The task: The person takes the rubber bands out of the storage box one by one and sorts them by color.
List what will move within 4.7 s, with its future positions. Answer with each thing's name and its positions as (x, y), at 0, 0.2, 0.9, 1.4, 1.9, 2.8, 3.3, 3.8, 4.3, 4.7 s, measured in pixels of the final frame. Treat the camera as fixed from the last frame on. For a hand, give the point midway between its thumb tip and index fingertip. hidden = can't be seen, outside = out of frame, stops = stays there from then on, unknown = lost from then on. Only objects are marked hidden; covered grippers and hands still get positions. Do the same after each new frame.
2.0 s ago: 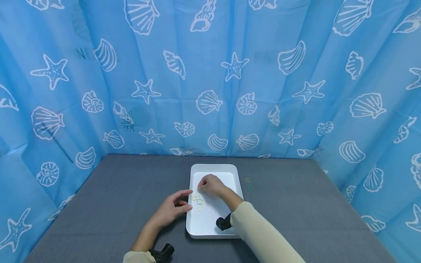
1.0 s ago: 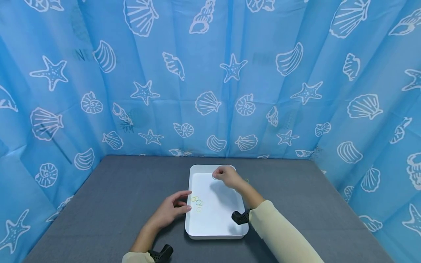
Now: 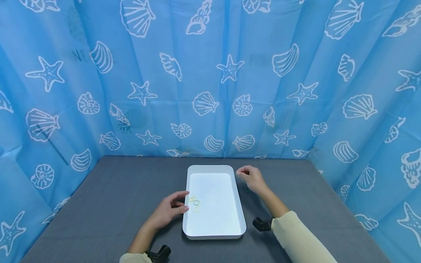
green rubber band: (237, 175) (241, 181) (248, 190) (248, 192) (249, 192) (250, 193) (250, 193) hidden hidden hidden
right hand: (242, 174) (246, 179) (252, 189) (253, 191) (253, 191) (253, 186) (244, 175) (228, 173) (213, 182) (204, 193)

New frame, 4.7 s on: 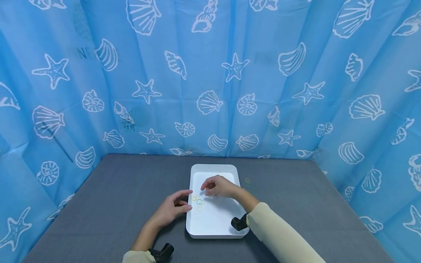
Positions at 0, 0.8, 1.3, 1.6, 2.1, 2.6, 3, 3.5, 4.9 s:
green rubber band: (199, 202) (199, 202) (199, 202) (199, 202) (200, 201) (201, 200) (203, 198) (210, 191) (243, 187)
right hand: (207, 192) (203, 201) (203, 200) (204, 200) (204, 201) (204, 199) (206, 197) (214, 190) (247, 185)

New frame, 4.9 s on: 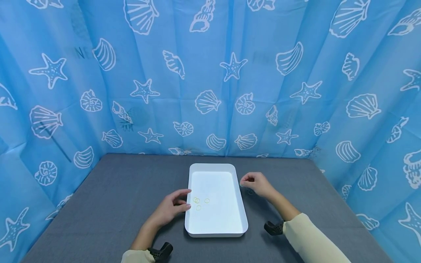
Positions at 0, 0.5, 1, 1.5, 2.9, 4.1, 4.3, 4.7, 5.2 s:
green rubber band: (241, 186) (247, 190) (251, 190) (253, 187) (253, 187) (253, 192) (253, 193) (254, 189) (255, 187)
right hand: (245, 184) (252, 188) (255, 187) (256, 184) (259, 185) (257, 193) (258, 192) (259, 190) (260, 187)

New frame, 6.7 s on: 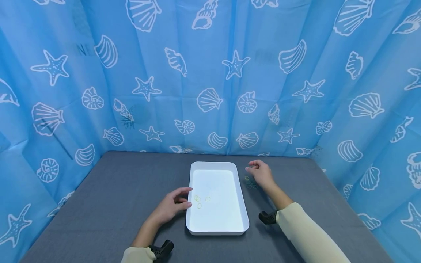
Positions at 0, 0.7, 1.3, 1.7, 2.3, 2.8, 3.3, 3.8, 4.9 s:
yellow rubber band: (208, 198) (208, 198) (208, 198) (208, 198) (208, 198) (208, 199) (209, 195) (219, 179) (245, 172)
right hand: (252, 167) (230, 167) (214, 182) (211, 192) (212, 198) (212, 198) (214, 192) (222, 179) (250, 169)

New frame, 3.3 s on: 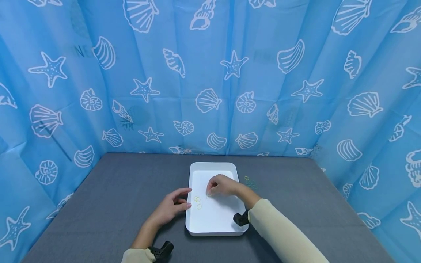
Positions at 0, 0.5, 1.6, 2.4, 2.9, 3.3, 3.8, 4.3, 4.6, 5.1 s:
yellow rubber band: (209, 195) (218, 180) (245, 172) (251, 176) stops
right hand: (213, 193) (222, 179) (250, 169) (257, 175) (257, 176) (256, 177) (257, 176) (253, 173) (248, 169) (231, 168)

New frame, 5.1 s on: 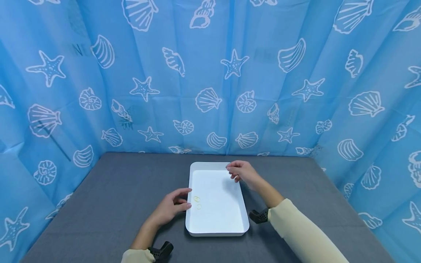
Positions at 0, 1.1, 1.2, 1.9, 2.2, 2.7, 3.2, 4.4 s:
yellow rubber band: (197, 199) (197, 199) (197, 199) (197, 199) (196, 198) (196, 197) (198, 193) (232, 173)
right hand: (231, 168) (202, 194) (202, 194) (200, 198) (200, 198) (200, 196) (202, 191) (236, 171)

